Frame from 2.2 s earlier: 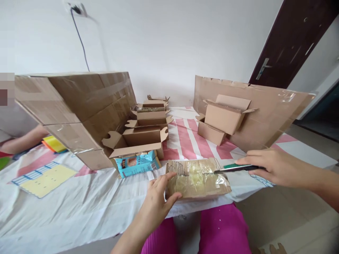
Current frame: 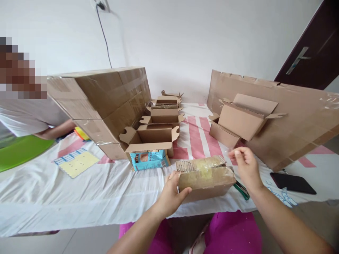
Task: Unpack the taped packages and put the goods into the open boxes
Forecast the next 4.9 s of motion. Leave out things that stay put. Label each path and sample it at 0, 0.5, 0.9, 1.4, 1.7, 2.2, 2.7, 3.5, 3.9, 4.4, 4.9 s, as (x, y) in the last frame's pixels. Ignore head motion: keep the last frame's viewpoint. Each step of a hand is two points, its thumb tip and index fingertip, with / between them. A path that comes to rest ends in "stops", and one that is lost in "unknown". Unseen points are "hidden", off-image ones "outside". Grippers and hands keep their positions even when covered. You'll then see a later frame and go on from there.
left hand: (190, 186)/(189, 178) (191, 187)/(189, 180) (191, 187)/(189, 181) (192, 188)/(190, 179) (187, 175)/(187, 183) (186, 174)/(188, 176) (180, 173)/(184, 181) (186, 176)/(185, 178) (188, 181)/(187, 175) stops
right hand: (236, 150)/(234, 152) (222, 184)/(215, 181) (214, 189)/(204, 188) (211, 178)/(209, 173) (203, 169)/(201, 171) (210, 168)/(206, 168) (211, 178)/(204, 174) (220, 175)/(220, 176) (219, 178)/(216, 177) (240, 165)/(235, 161) (234, 176)/(225, 168)

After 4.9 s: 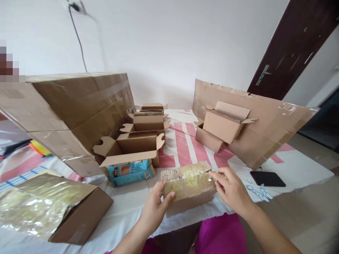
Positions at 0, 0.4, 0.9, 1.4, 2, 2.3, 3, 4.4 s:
left hand: (173, 190)/(172, 183) (174, 190)/(173, 184) (173, 192)/(173, 185) (173, 192)/(172, 184) (173, 193)/(174, 186) (173, 193)/(174, 187) (174, 193)/(175, 188) (164, 184)/(165, 194)
right hand: (219, 180)/(211, 173) (213, 178)/(213, 181) (211, 170)/(210, 174) (224, 149)/(225, 151) (215, 177)/(215, 186) (209, 186)/(205, 186) (189, 177)/(186, 182) (201, 179)/(196, 179)

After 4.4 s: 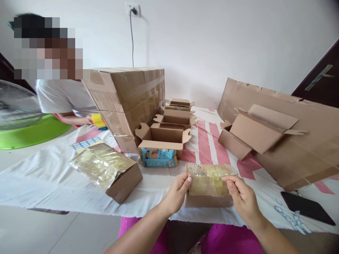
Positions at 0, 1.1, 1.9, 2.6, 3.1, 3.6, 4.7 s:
small taped cardboard box with printed label: (210, 185) (213, 191) (212, 192) (217, 191) (215, 190) (211, 190) (211, 190)
left hand: (191, 176)/(190, 185) (218, 190)/(220, 187) (224, 190)/(226, 183) (224, 190)/(225, 181) (222, 189)/(225, 180) (217, 182)/(224, 180) (216, 183)/(225, 181)
right hand: (229, 182)/(223, 181) (231, 190)/(228, 190) (235, 185)/(230, 179) (256, 181)/(251, 186) (245, 186)/(236, 182) (224, 186)/(222, 190) (223, 180)/(224, 187)

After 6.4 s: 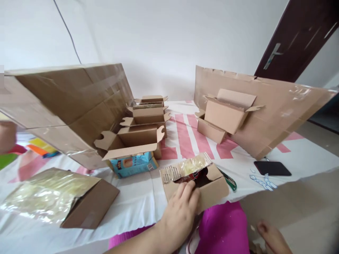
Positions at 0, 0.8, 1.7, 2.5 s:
red snack packet: (193, 177) (193, 177) (193, 177) (179, 183)
left hand: (193, 203)/(200, 192) (184, 211)/(179, 196) (176, 206)/(165, 163) (177, 210)/(168, 163)
right hand: (257, 217)/(262, 229) (195, 185)/(193, 164) (219, 176)/(214, 163) (200, 183)/(190, 170)

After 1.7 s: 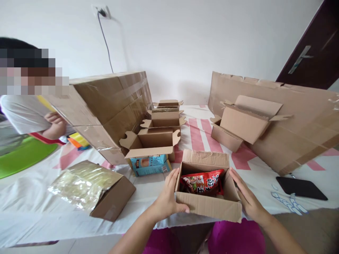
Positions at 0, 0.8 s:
red snack packet: (203, 183) (196, 191)
right hand: (235, 188)/(230, 173) (214, 193)/(204, 177)

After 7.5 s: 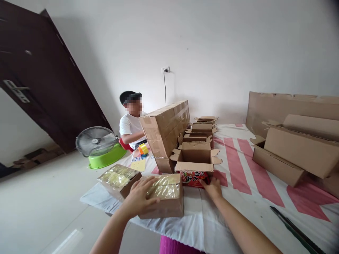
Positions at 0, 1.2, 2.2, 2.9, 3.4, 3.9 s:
green and black utility knife: (294, 229) (298, 231) (225, 195) (256, 203) (321, 234) (303, 236)
small cardboard box with yellowish tape: (162, 195) (240, 221) (238, 221) (239, 220) (239, 219) (242, 234)
left hand: (157, 194)/(158, 178) (215, 205)/(208, 199) (211, 205)/(208, 201) (212, 204)/(209, 201) (212, 205)/(208, 201) outside/(218, 253)
right hand: (201, 178)/(209, 178) (306, 245)/(308, 237) (253, 206)/(233, 198) (296, 218)/(264, 214) outside/(326, 232) (311, 251)/(308, 239)

